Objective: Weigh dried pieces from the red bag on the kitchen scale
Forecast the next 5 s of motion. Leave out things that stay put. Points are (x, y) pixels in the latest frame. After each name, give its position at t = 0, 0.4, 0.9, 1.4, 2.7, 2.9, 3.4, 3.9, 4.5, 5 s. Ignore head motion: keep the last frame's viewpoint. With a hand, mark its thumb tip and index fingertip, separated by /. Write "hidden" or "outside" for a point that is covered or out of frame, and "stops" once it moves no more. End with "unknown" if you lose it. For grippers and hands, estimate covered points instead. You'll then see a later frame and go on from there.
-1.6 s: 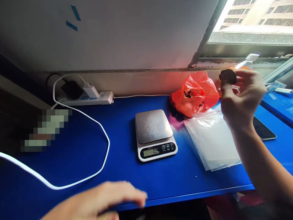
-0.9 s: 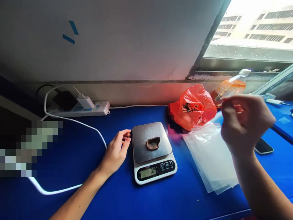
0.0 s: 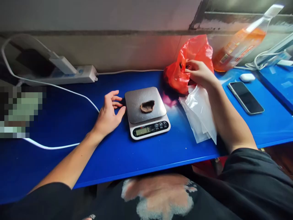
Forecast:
curved dark dried peel piece: hidden hidden hidden (221, 30) (147, 101) stops
red plastic bag: (189, 67) (188, 67) (184, 70) (185, 64) (185, 64) (185, 64) (184, 71) (183, 71) (182, 72) (180, 74)
left hand: (125, 109)/(119, 94) (125, 110)/(120, 95) (122, 110)/(118, 98) (122, 112)/(121, 101) (122, 112)/(122, 103) (123, 112)/(123, 103) (123, 112)/(123, 103) (115, 109)/(116, 105) (116, 111)/(118, 105) (118, 113)/(121, 106)
right hand: (181, 74)/(180, 72) (180, 78)/(183, 77) (177, 79)/(178, 76) (221, 48)/(223, 28) (158, 92)/(153, 93) (181, 66)/(176, 67) (184, 79)/(183, 78) (180, 81)/(181, 81) (178, 80)/(177, 78) (186, 79)/(182, 76)

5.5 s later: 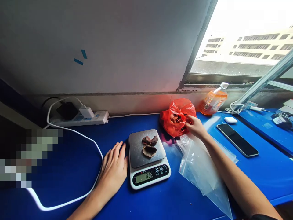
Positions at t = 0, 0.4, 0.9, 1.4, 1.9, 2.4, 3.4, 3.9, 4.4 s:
left hand: (124, 156)/(125, 145) (124, 158)/(126, 146) (123, 159)/(127, 147) (123, 158)/(128, 147) (126, 156)/(125, 143) (125, 156)/(125, 144) (125, 159)/(124, 146) (125, 162)/(124, 149) (124, 132)/(122, 124)

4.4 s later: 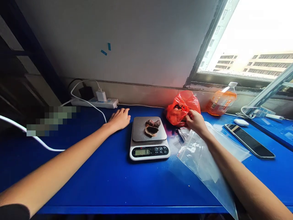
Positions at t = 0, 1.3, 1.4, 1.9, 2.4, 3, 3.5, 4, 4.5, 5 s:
dried peel piece with pale inside: hidden hidden hidden hidden hidden hidden (198, 111) (183, 116) (154, 114) (156, 120)
left hand: (129, 115)/(129, 110) (132, 119)/(134, 114) stops
right hand: (187, 115)/(187, 118) (186, 117)/(191, 120) (186, 117)/(191, 120) (186, 118)/(191, 120) (186, 118)/(191, 120) (186, 119)/(191, 120) (197, 110)/(202, 110) (181, 116)/(184, 111) (151, 111)/(153, 112) (164, 99)/(161, 100)

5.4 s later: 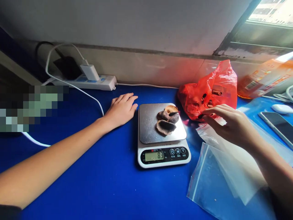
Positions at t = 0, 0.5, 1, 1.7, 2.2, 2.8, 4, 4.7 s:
dried peel piece with pale inside: (171, 110) (171, 110) (171, 110) (171, 110) (172, 108) (180, 102) hidden hidden
red plastic bag: (208, 94) (208, 94) (208, 94) (208, 94) (208, 94) (208, 94) (226, 87) (209, 97)
left hand: (136, 105)/(137, 97) (136, 104)/(137, 97) (133, 100)/(134, 92) (126, 106)/(127, 94) (124, 111)/(127, 103) (125, 109)/(127, 104) (201, 97)/(215, 92) (177, 98)/(181, 96)
right hand: (206, 117)/(204, 117) (195, 139)/(196, 133) (223, 135)/(223, 126) (194, 113)/(189, 114) (177, 108)/(170, 105) (188, 96)/(187, 100) (213, 98)/(208, 100) (223, 92)/(217, 95)

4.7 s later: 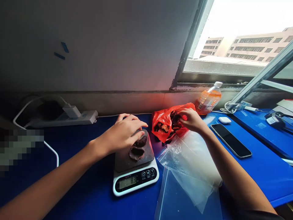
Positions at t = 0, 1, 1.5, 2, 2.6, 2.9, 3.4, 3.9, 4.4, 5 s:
left hand: (142, 132)/(147, 128) (104, 138)/(107, 135) (107, 138)/(108, 136) (107, 139)/(109, 137) (108, 140)/(111, 139) (109, 141)/(111, 139) (107, 139)/(109, 138) (106, 140)/(108, 139) (108, 141)/(111, 140) (108, 141)/(111, 140)
right hand: (180, 118)/(177, 120) (170, 123)/(170, 121) (164, 131)/(162, 128) (165, 129)/(163, 127) (168, 125)/(165, 125) (176, 120)/(174, 120) (157, 126)/(159, 124) (165, 120)/(168, 121) (180, 122)/(182, 121) (181, 123)/(184, 120)

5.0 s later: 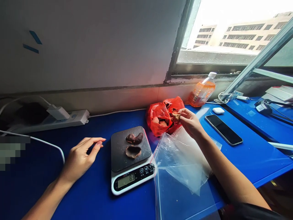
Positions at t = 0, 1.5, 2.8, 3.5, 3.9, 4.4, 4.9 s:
left hand: (101, 143)/(105, 142) (157, 131)/(156, 132) (168, 129)/(165, 127) (164, 128)/(162, 127) (173, 126)/(173, 126) (173, 122)/(171, 124) (163, 124)/(160, 121)
right hand: (177, 118)/(179, 115) (169, 140)/(165, 140) (178, 125)/(175, 124) (179, 131)/(179, 134) (180, 122)/(184, 119) (190, 123)/(186, 112) (192, 123)/(187, 112)

